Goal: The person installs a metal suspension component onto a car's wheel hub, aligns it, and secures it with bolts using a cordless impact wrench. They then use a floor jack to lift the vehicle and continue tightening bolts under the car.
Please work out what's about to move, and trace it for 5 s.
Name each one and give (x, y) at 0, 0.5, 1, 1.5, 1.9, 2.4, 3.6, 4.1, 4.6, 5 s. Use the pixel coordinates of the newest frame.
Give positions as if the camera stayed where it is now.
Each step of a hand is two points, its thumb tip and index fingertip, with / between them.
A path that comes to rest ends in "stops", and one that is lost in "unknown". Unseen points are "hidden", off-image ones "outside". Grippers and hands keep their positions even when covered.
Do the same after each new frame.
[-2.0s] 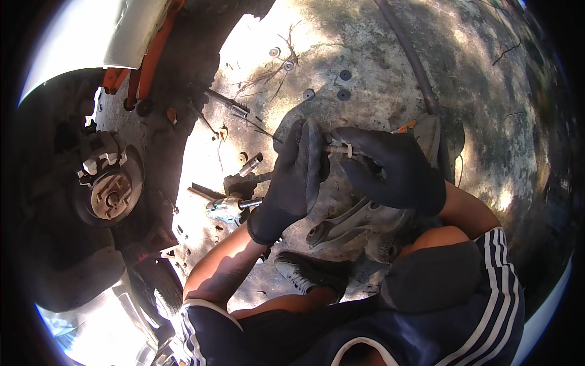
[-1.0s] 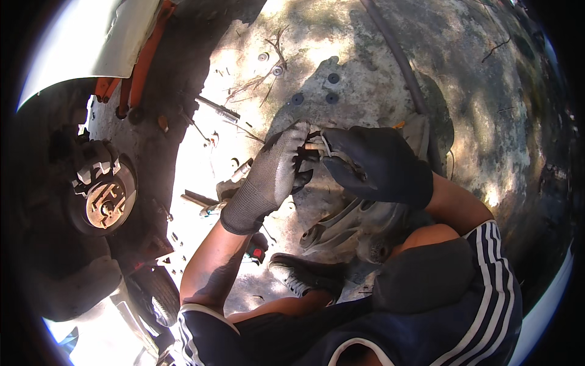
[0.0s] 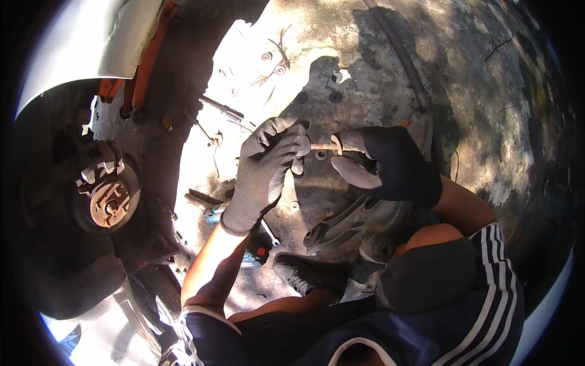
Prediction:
long metal link bolt: (329, 146) (325, 153) (320, 160) (311, 163) (302, 167) (323, 166) (299, 187) (312, 162) (312, 168) (309, 173)
metal cup washer: (337, 145) (333, 150) (325, 158) (316, 160) (308, 163) (320, 164) hidden (307, 158) hidden hidden
black rubber bushing: (304, 145) (302, 155) (309, 158) (310, 160) (311, 162) (313, 164) hidden hidden hidden hidden
left hand: (285, 132)/(300, 122) (297, 125)/(308, 137) (291, 128)/(316, 136) (304, 167)/(309, 132) (282, 144)/(310, 131) (311, 155)/(329, 139) (301, 165)/(337, 138) (284, 123)/(337, 116) (288, 131)/(340, 113) (290, 140)/(335, 123)
right hand: (340, 166)/(353, 152) (337, 175)/(339, 150) (341, 180)/(340, 158) (326, 185)/(319, 163) (316, 183)/(310, 160) (337, 178)/(327, 167) (331, 195)/(324, 199) (320, 172)/(318, 158) (323, 179)/(325, 165) (318, 189)/(321, 175)

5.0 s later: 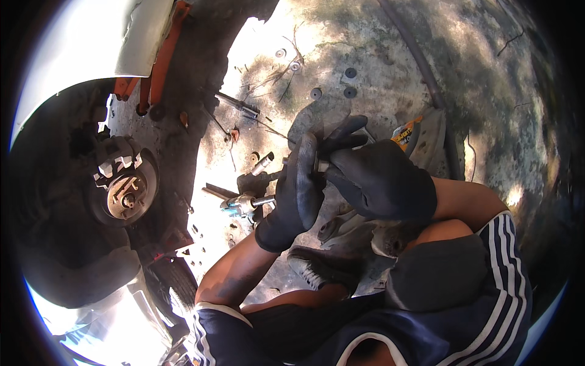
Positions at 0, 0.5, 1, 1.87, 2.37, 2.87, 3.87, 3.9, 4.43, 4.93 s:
long metal link bolt: (323, 166) (325, 159) (330, 159) (355, 116) hidden hidden hidden hidden hidden hidden
metal cup washer: hidden hidden (337, 159) (358, 121) hidden hidden hidden hidden hidden hidden
black rubber bushing: hidden hidden (331, 161) (355, 117) hidden hidden hidden hidden hidden hidden
grey metal control arm: (375, 227) (375, 227) (375, 227) (375, 227) (406, 185) (410, 182) (380, 149) (382, 154) (381, 143) (379, 143)
left hand: (304, 133)/(348, 117) (308, 134)/(344, 122) (338, 185)/(345, 140) (349, 165)/(332, 123) (402, 223)/(397, 183) (409, 231)/(398, 185) (356, 176)/(363, 156) (356, 178)/(363, 158) (339, 166)/(355, 152) (343, 161)/(353, 149)
right hand: (331, 181)/(334, 168) (336, 163)/(335, 160) (351, 161)/(334, 155) (373, 133)/(365, 138) (447, 188)/(445, 181) (437, 165)/(433, 152) (407, 133)/(403, 133) (406, 135)/(402, 136) (399, 126)/(392, 128) (392, 125)/(392, 128)

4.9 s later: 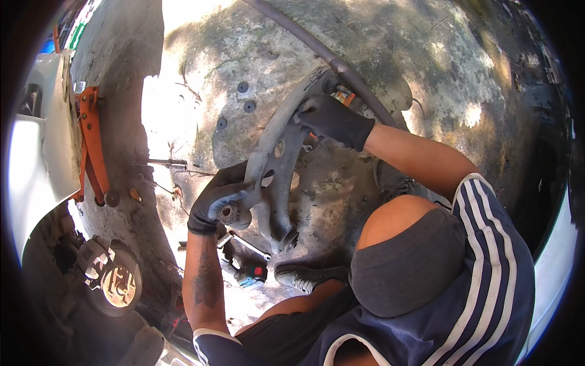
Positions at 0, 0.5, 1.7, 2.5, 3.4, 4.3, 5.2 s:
long metal link bolt: hidden (300, 132) (283, 167) hidden (279, 180) (301, 67) (263, 150)
metal cup washer: hidden (303, 132) (291, 166) hidden hidden (258, 186) (245, 147)
black rubber bushing: hidden (293, 133) (276, 176) hidden hidden hidden hidden
grey metal control arm: (276, 152) (306, 170) (304, 210) stops
left hand: (250, 187)/(263, 166) (307, 206)/(300, 163) (296, 191)/(269, 148) (279, 234)/(278, 235) (198, 222)/(202, 221) (233, 186)/(238, 190) (240, 158)/(245, 156)
right hand: (294, 120)/(298, 120) (315, 135)/(310, 123) (299, 174)/(294, 158) (305, 211)/(287, 208) (300, 192)/(301, 175) (305, 88)/(295, 91) (285, 156)/(272, 140)

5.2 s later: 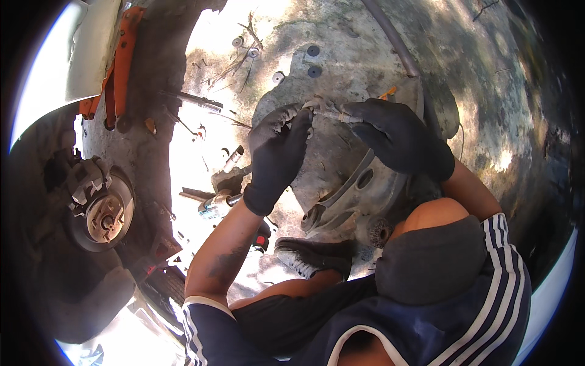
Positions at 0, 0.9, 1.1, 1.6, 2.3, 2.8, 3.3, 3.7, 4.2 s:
long metal link bolt: (336, 115) (325, 119) (331, 120) (334, 123) (325, 123) (324, 120) (309, 137) (323, 137) (307, 145)
metal cup washer: (311, 106) (337, 120) (336, 121) (336, 124) (334, 127) (329, 130) (324, 133) (319, 136) (309, 145)
black rubber bushing: hidden hidden hidden hidden hidden (311, 114) (302, 140) (302, 138) (286, 141)
left hand: (304, 115)/(307, 116) (320, 128)/(321, 111) (322, 130)/(319, 108) (277, 114)/(290, 93) (292, 117)/(299, 90) (294, 124)/(301, 85) (299, 139)/(293, 102) (297, 134)/(300, 106) (264, 100)/(331, 96)
right hand: (358, 130)/(350, 109) (349, 134)/(338, 114) (343, 139)/(335, 101) (337, 144)/(334, 106) (340, 142)/(333, 110) (335, 134)/(322, 113) (335, 154)/(317, 122) (328, 154)/(318, 118) (331, 155)/(325, 145)

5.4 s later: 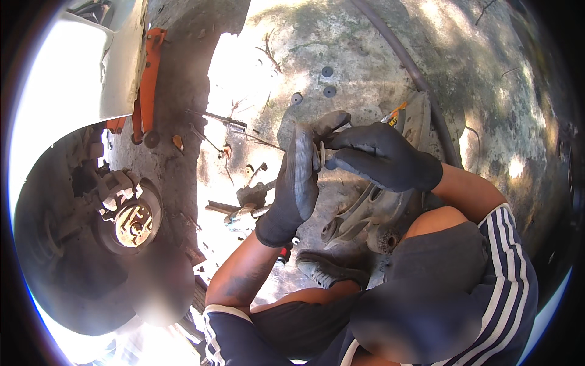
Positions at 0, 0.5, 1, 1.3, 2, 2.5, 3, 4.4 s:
long metal link bolt: (327, 157) (313, 166) (327, 140) (399, 81) (410, 137) (409, 135) (409, 133) (417, 135)
metal cup washer: (323, 156) (323, 147) (322, 140) (402, 79) hidden hidden hidden hidden
black rubber bushing: (316, 156) (316, 147) (316, 139) (399, 77) hidden hidden hidden hidden
grey metal control arm: (386, 199) (386, 199) (386, 199) (417, 170) (385, 153) (395, 158) (398, 174) (396, 186)
left hand: (299, 127)/(342, 118) (301, 138)/(334, 132) (291, 119)/(334, 112) (385, 237)/(397, 176) (335, 225)/(342, 170) (358, 238)/(364, 178) (382, 252)/(393, 198) (336, 106)/(328, 90)
right hand: (338, 159)/(331, 158) (330, 175)/(324, 162) (339, 147)/(339, 146) (410, 88)/(397, 98) (413, 139)/(409, 137) (401, 135)/(397, 143) (423, 140)/(413, 141) (428, 127)/(420, 117)

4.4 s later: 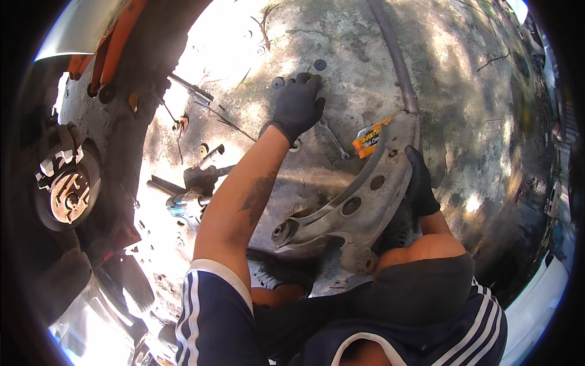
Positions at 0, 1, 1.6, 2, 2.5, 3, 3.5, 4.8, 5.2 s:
long metal link bolt: (393, 154) (398, 157) (391, 159) (388, 158) (389, 155) (389, 157) (388, 155) (382, 150) hidden
grey metal control arm: (367, 201) (372, 204) (369, 199) (370, 198) (369, 197) (370, 197) (372, 197) (377, 184) (389, 174)
black rubber bushing: (311, 88) (311, 88) (311, 88) (311, 88) (311, 88) (311, 88) hidden hidden (379, 142)
left hand: (319, 103)/(315, 85) (293, 90)/(285, 75) (262, 64)/(264, 51) (300, 81)/(301, 79) (315, 109)/(311, 105) (290, 100)/(287, 86) (321, 108)/(314, 103) (361, 155)/(363, 136) (373, 137)/(376, 130)
right hand: (407, 150)/(400, 138) (408, 159)/(400, 151) (399, 162)/(412, 136) (401, 156)/(410, 132) (405, 148)/(401, 133) (401, 153)/(410, 132) (403, 150)/(411, 130) (393, 142)/(383, 152) (393, 155)/(379, 150)

